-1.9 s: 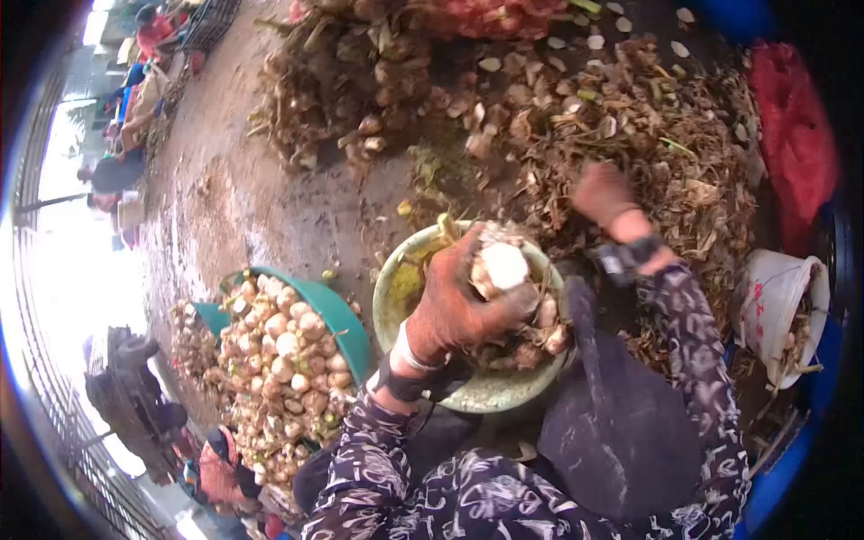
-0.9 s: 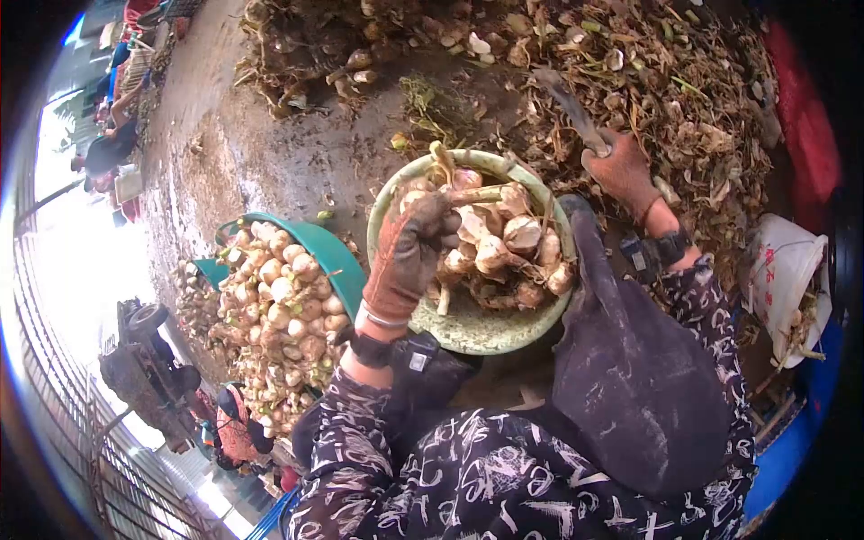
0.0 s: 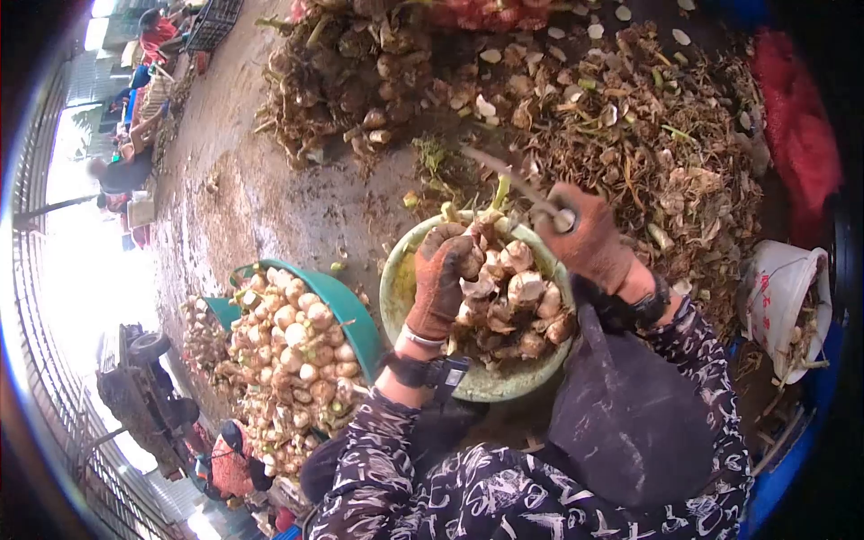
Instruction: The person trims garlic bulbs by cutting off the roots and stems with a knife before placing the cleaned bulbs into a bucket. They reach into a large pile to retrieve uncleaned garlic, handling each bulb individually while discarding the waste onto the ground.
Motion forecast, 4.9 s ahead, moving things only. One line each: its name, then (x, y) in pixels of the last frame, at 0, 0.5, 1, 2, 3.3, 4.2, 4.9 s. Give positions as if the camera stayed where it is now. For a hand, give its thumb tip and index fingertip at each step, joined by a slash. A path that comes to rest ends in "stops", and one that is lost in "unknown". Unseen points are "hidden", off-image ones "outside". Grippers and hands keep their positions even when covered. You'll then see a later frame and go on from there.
metal knife: (516, 181) (563, 179) (550, 180) (477, 214) (542, 158) (532, 169) (472, 223)
pinkish garlic bulb with green stem: (482, 238) (507, 248) (471, 244) stops
garlic bulb: hidden (350, 136) (357, 115) (456, 188) (422, 187) hidden hidden
garlic bulb: hidden hidden hidden (373, 142) (373, 142) (393, 135) (463, 201)
left hand: (463, 236)/(470, 230) (477, 230)/(486, 236) (392, 124)/(367, 111) (488, 234)/(496, 214) (436, 191)/(447, 177) (410, 145)/(389, 137) (493, 235)/(470, 196)
right hand: (542, 214)/(553, 211) (579, 209)/(588, 204) (561, 205)/(576, 200) (522, 230)/(529, 201) (554, 188)/(567, 187) (550, 199)/(555, 194) (511, 219)/(526, 201)

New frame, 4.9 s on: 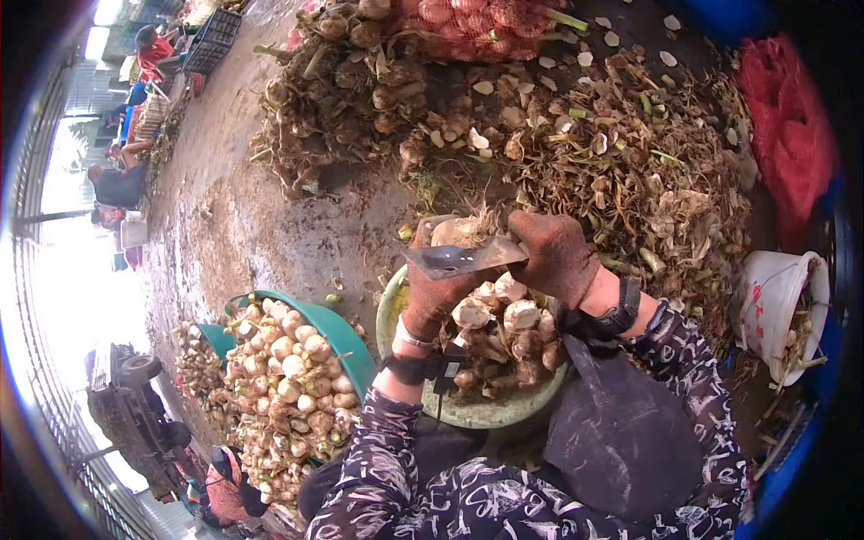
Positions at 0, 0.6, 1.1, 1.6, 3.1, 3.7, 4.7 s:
metal knife: (470, 258) (556, 190) (513, 229) (529, 192) (561, 146) (539, 208) (543, 198)
garlic bulb: (459, 235) (430, 239) (426, 241) (503, 401) stops
garlic bulb: (413, 150) (413, 150) (413, 150) (412, 144) (460, 230) hidden hidden
garlic bulb: hidden hidden hidden hidden hidden (373, 106) (462, 220)
left hand: (490, 268)/(467, 231) (438, 245)/(440, 223) (397, 246)/(422, 226) (430, 150)/(395, 136) (436, 210)/(451, 207) (395, 108)/(359, 99) (427, 223)/(443, 204)
right hand: (507, 253)/(522, 236) (569, 225)/(576, 219) (544, 241)/(537, 228) (540, 221)/(553, 222) (547, 178)/(555, 175) (555, 238)/(561, 233) (549, 213)/(558, 208)

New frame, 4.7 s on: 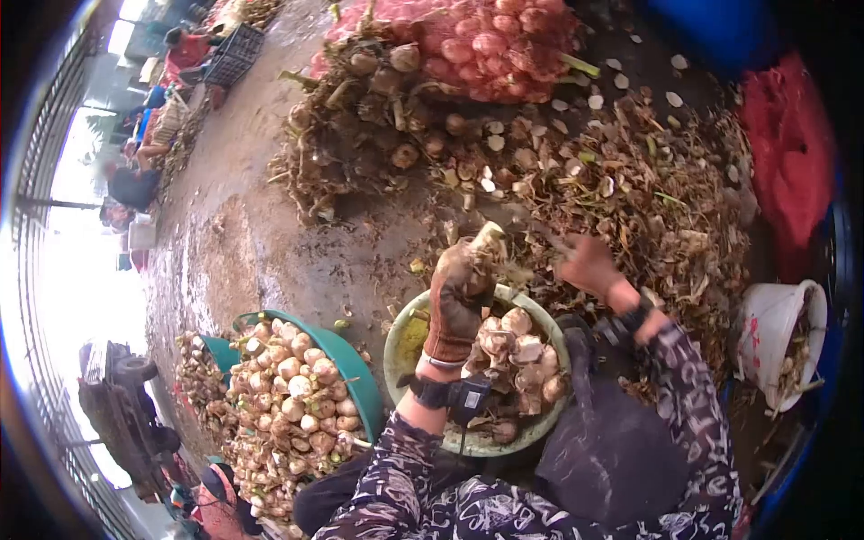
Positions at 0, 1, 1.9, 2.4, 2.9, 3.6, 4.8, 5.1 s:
metal knife: (551, 239) (483, 298) (573, 222) (578, 252) (537, 217) hidden (559, 241) (563, 226)
garlic bulb: (475, 259) (483, 274) (480, 378) hidden hidden hidden hidden hidden
large garlic bulb: hidden hidden hidden (399, 158) (466, 218) (510, 322) (480, 365) hidden
large garlic bulb: hidden hidden hidden hidden hidden hidden (429, 146) (461, 174)
left hand: (443, 260)/(459, 243) (498, 294)/(486, 263) (475, 360)/(486, 317) (413, 160)/(405, 153) (448, 211)/(471, 201) (546, 332)/(543, 295) (441, 157)/(433, 131) (462, 166)/(455, 158)
right hand: (555, 253)/(564, 249) (533, 304)/(532, 280) (591, 242)/(598, 232) (584, 268)/(596, 269) (551, 247)/(568, 247) (587, 239)/(590, 239) (574, 270)/(584, 269) (574, 255)/(582, 255)

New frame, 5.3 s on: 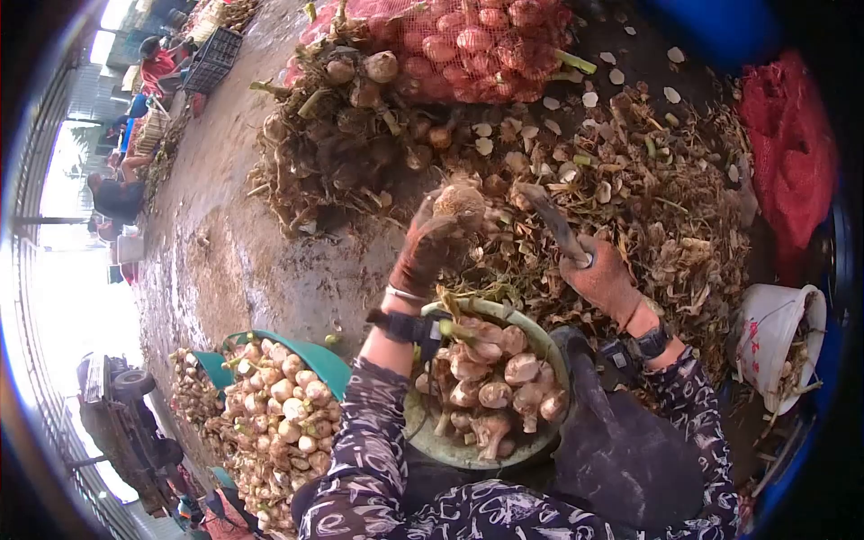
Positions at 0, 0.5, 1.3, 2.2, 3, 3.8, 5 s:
metal knife: (555, 224) (487, 294) (584, 211) (553, 244) (481, 275) (587, 197) (561, 244)
large garlic bulb: (458, 207) (478, 254) (462, 285) (470, 324) (470, 324) hidden hidden
garlic bulb: (417, 155) (417, 155) (417, 155) hidden (480, 246) (496, 288) hidden
left hand: (464, 213)/(470, 195) (514, 291)/(489, 246) (486, 317)/(474, 277) (429, 184)/(413, 149) (511, 274)/(503, 252) (517, 313)/(505, 273) (459, 131)/(430, 122)
right hand: (565, 261)/(575, 260) (532, 301)/(549, 285) (599, 245)/(607, 241) (571, 276)/(574, 267) (530, 282)/(543, 263) (600, 233)/(607, 227) (573, 274)/(582, 272)

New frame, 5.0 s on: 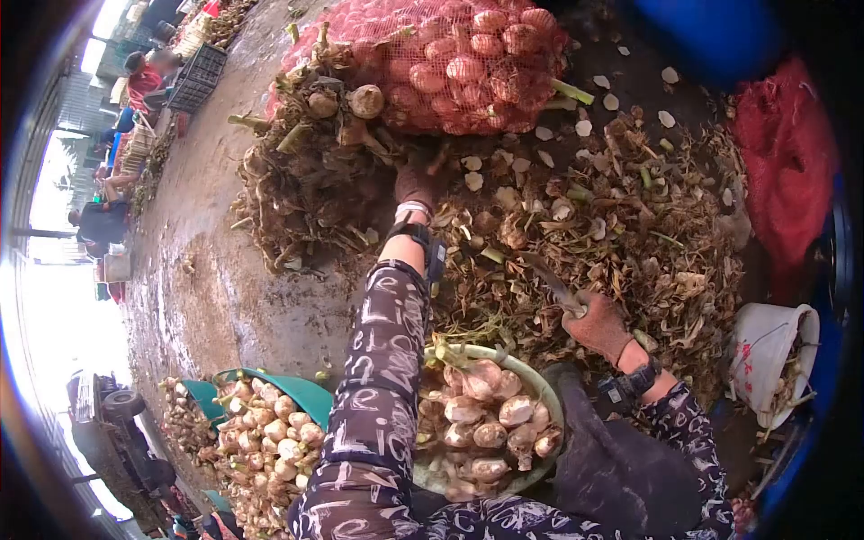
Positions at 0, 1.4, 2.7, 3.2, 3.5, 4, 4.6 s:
metal knife: (555, 285) (461, 368) (520, 297) (520, 284) (477, 303) (472, 358) (532, 277)
garlic bulb: (423, 159) (450, 331) (460, 368) stops
garlic bulb with long dry stem: hidden hidden (316, 226) (366, 269) (411, 309) (443, 324) (376, 353)
left hand: (448, 166)/(417, 155) (487, 384)/(481, 349) (343, 230)/(309, 208) (382, 279)/(372, 253) (427, 331)/(424, 289) (468, 357)/(468, 348) (391, 369)/(383, 339)
right hand: (567, 316)/(575, 313) (511, 367)/(524, 354) (531, 331)/(544, 327) (528, 318)/(536, 310) (509, 329)/(524, 322) (495, 347)/(517, 329) (545, 312)/(554, 309)

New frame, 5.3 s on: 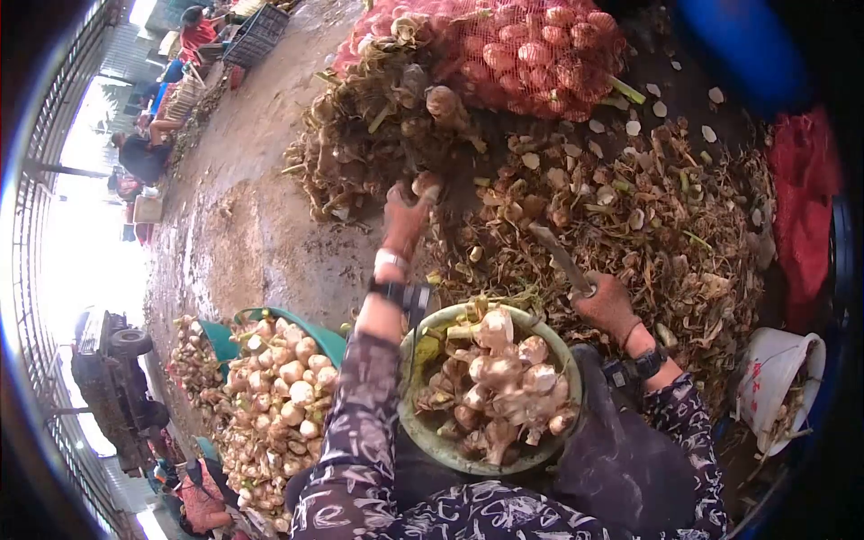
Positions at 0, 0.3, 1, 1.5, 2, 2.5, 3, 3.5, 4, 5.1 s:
metal knife: (563, 259) (566, 253) (514, 304) (617, 223) (578, 223) (564, 264) (569, 270) (517, 260) hidden (575, 270)
garlic bulb with long dry stem: (425, 185) (444, 189) (505, 292) (522, 350) (468, 302) (466, 392) hidden hidden hidden hidden
small garlic bulb: hidden hidden hidden hidden hidden hidden (442, 221) (467, 246) (512, 307) (475, 394)
left hand: (435, 192)/(398, 183) (455, 194)/(433, 181) (519, 308)/(508, 278) (529, 370)/(534, 315) (436, 278)/(450, 271) (471, 353)/(478, 311) (444, 229)/(433, 204) (486, 259)/(492, 243) (537, 317)/(538, 295) (446, 254)/(429, 228)
right hand: (576, 295)/(583, 289) (582, 284)/(590, 286) (545, 296)/(561, 285) (623, 251)/(630, 246) (587, 263)/(598, 265) (583, 299)/(585, 292) (577, 300)/(586, 290) (542, 276)/(554, 268) (608, 261)/(611, 256) (583, 295)/(591, 290)

